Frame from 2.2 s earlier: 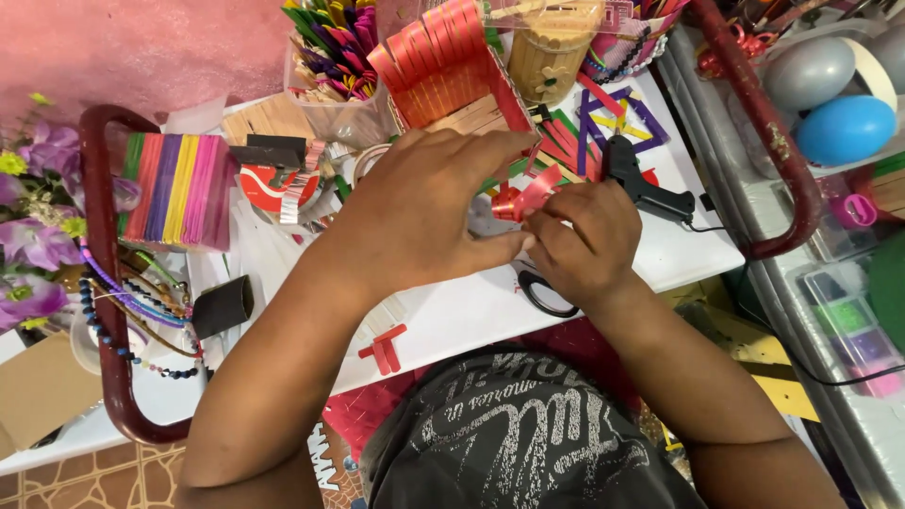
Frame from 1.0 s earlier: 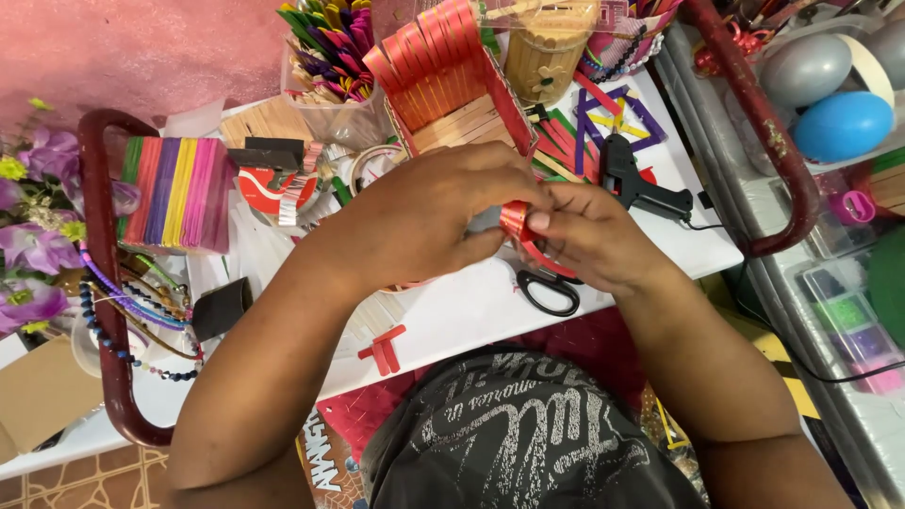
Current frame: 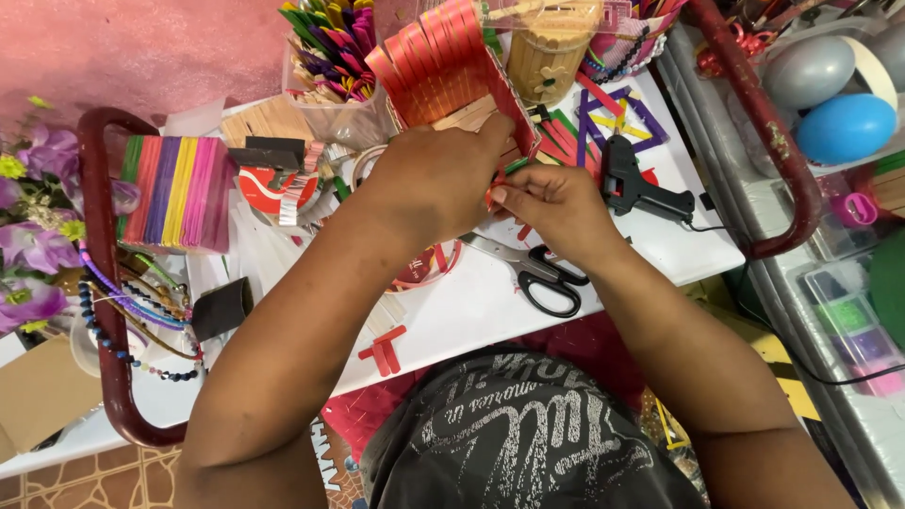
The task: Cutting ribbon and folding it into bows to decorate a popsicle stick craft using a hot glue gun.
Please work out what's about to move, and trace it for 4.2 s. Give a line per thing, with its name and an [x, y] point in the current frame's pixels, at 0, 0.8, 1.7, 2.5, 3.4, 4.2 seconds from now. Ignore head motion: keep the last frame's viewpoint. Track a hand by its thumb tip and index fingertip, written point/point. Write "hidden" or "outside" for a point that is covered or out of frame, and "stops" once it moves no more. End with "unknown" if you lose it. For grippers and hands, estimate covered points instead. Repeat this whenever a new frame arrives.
small red ribbon bow: [496, 195] [479, 136] [472, 125] [470, 124] [439, 78] [425, 70]
red ribbon strip with gold stripes: hidden [450, 257] [450, 257] [450, 257] [450, 257] [435, 272]
red and green popsicle stick craft: [455, 96] [468, 103] [464, 77] [450, 59] outside outside
left hand: [477, 205]/[488, 159] [479, 159]/[500, 82] [483, 152]/[493, 83] [484, 153]/[488, 126] [442, 113]/[448, 63] [364, 192]/[351, 204]
right hand: [492, 196]/[491, 196] [490, 155]/[522, 184] [506, 170]/[496, 157] [505, 169]/[508, 142] [500, 152]/[501, 125] [464, 290]/[445, 259]

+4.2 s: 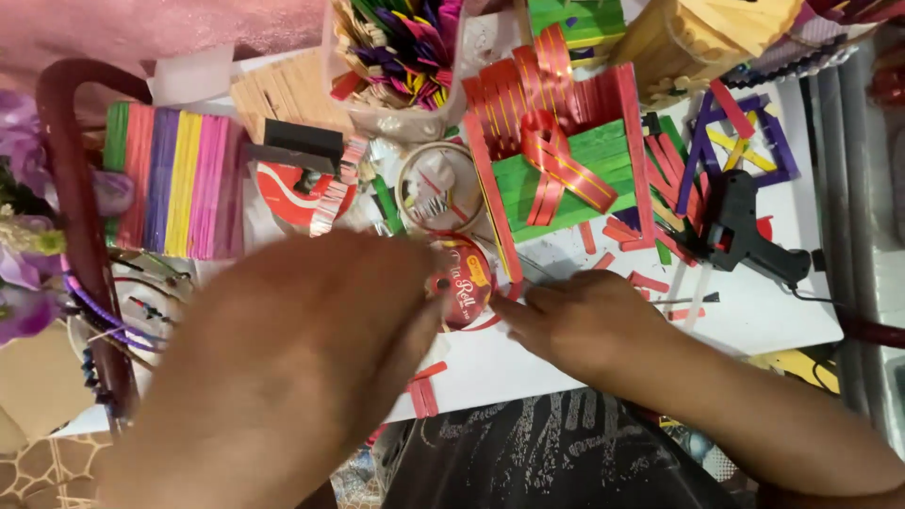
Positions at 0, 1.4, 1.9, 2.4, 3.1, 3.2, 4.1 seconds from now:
red ribbon strip with gold stripes: [488, 314] [676, 32] [497, 106] [571, 214] [558, 188] [573, 185] [645, 166]
left hand: [445, 298]/[423, 303] [499, 156]/[524, 156] [541, 110]/[607, 133] [552, 332]/[508, 324] [368, 129]/[458, 167] [458, 143]/[548, 136] [614, 187]/[635, 167]
right hand: [515, 329]/[498, 292] outside [624, 212]/[627, 188] [666, 193]/[652, 167] [886, 153]/[813, 197] [904, 187]/[783, 249] [711, 97]/[784, 89]

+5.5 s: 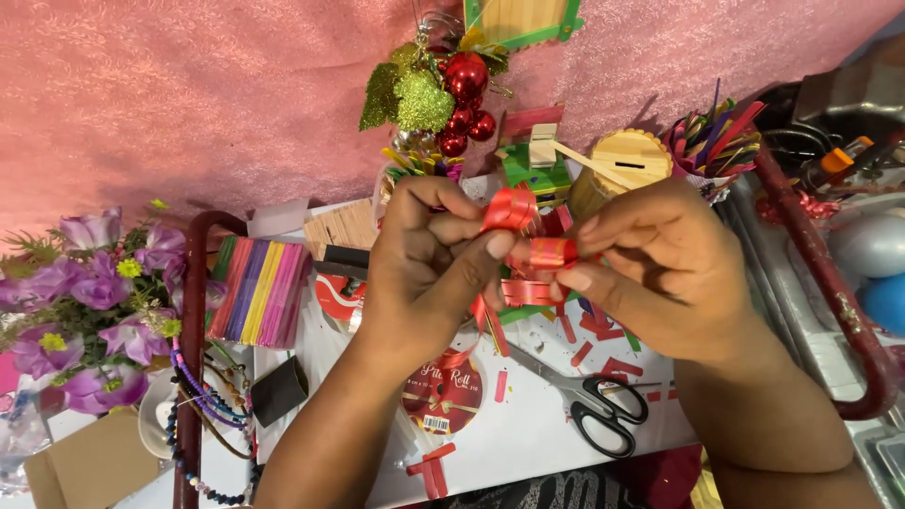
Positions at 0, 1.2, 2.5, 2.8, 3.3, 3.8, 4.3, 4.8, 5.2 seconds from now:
red ribbon strip with gold stripes: [530, 238] [523, 242] [530, 236] [524, 239] [526, 270] [558, 248] [591, 222] [552, 270] [555, 256]
left hand: [499, 239]/[467, 223] [508, 242]/[525, 221] [522, 248]/[519, 251] [512, 254]/[514, 249] [506, 295]/[512, 290] [529, 270]/[521, 253] [523, 269]/[525, 276] [536, 291]/[527, 209] [547, 277]/[533, 263]
right hand: [575, 282]/[600, 237] [548, 266]/[569, 242] [548, 258]/[559, 247] [535, 268]/[542, 258] [547, 270]/[544, 237] [585, 238]/[576, 221] [630, 221]/[626, 206] [588, 244]/[560, 227] [585, 240]/[571, 213]

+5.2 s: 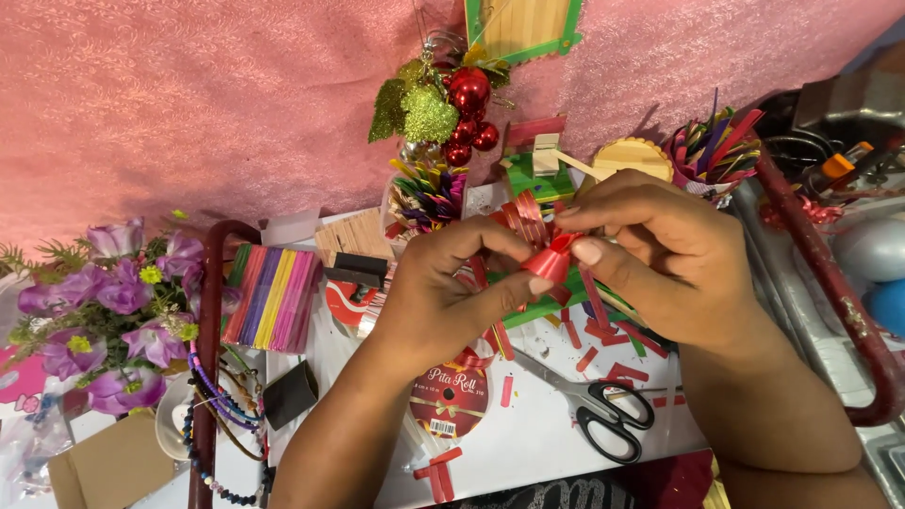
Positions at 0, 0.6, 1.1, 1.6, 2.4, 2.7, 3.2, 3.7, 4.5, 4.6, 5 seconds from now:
small red ribbon bow: [518, 288] [518, 288] [518, 288] [518, 288] [518, 288] [518, 288] [518, 288] [518, 258] [519, 224] [536, 216] [512, 178]
red ribbon strip with gold stripes: [552, 260] [558, 250] [553, 257] [559, 221] [524, 240] [532, 233] [552, 241] [563, 257] [475, 164] [468, 152] [497, 191]
left hand: [544, 280]/[531, 267] [534, 276]/[505, 282] [521, 275]/[533, 224] [510, 269]/[521, 258] [495, 231]/[490, 201] [515, 243]/[503, 224] [514, 254]/[508, 234] [533, 271]/[527, 263] [437, 206]/[462, 188] [453, 204]/[466, 173] [504, 233]/[501, 219]
right hand: [580, 245]/[566, 219] [581, 241]/[559, 206] [579, 239]/[567, 221] [582, 281]/[553, 283] [545, 251]/[541, 259] [538, 254]/[526, 242] [550, 249]/[546, 227] [560, 273]/[552, 249] [538, 239]/[540, 234] [556, 236]/[565, 224] [548, 252]/[531, 228]

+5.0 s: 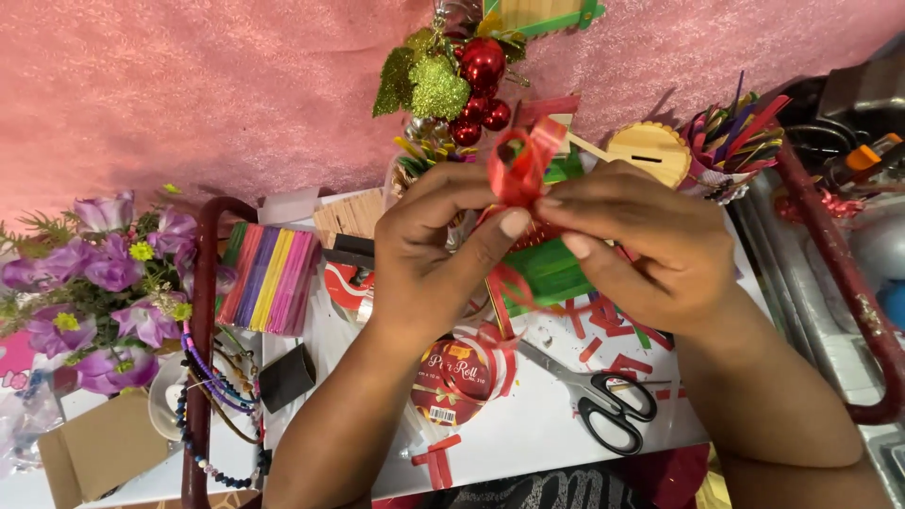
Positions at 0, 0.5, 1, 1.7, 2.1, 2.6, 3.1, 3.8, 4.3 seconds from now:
small red ribbon bow: [534, 158] [568, 213] [581, 231] [589, 196] [584, 214] [577, 235] [565, 372] stops
red ribbon strip with gold stripes: [515, 173] [541, 209] [549, 201] [609, 239] [607, 215] [640, 315] [611, 299] [595, 239] [542, 218]
left hand: [520, 218]/[518, 203] [541, 242]/[542, 226] [495, 205]/[495, 198] [591, 285]/[584, 231] [531, 259]/[516, 282] [548, 259]/[550, 249] [551, 248]/[557, 236] [563, 286]/[613, 267] [522, 294]/[564, 229]
right hand: [566, 239]/[549, 212] [592, 216]/[586, 179] [649, 150]/[641, 142] [631, 201]/[606, 179] [712, 165]/[678, 169] [693, 256]/[657, 255] [653, 277]/[632, 272] [608, 431]/[597, 388] [619, 424]/[584, 370]

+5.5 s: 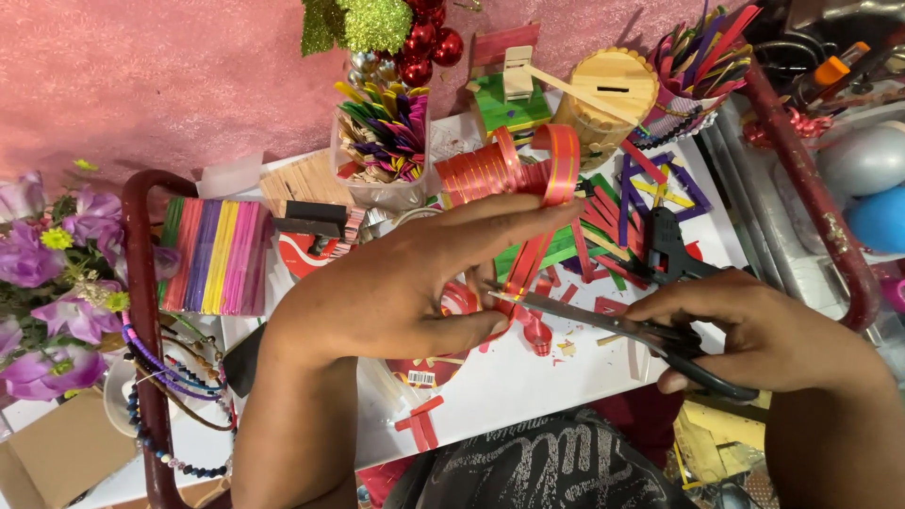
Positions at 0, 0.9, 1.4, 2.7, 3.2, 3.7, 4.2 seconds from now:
red ribbon strip with gold stripes: [554, 191] [483, 163] [509, 147] [516, 173] [543, 178] [549, 187] [553, 141]
black-handled scissors: [636, 332] [628, 247] [594, 245] [600, 275] stops
left hand: [488, 317]/[571, 215] [446, 223]/[478, 205] [484, 226]/[508, 188] [502, 160]/[505, 140] [522, 180]/[521, 151] [525, 192]/[517, 142] [533, 196]/[514, 115]
right hand: [661, 389]/[622, 324] [637, 286]/[641, 255] [621, 266]/[625, 242] [535, 183]/[541, 171] [539, 175]/[552, 158] [549, 180]/[600, 165] [547, 180]/[558, 167]

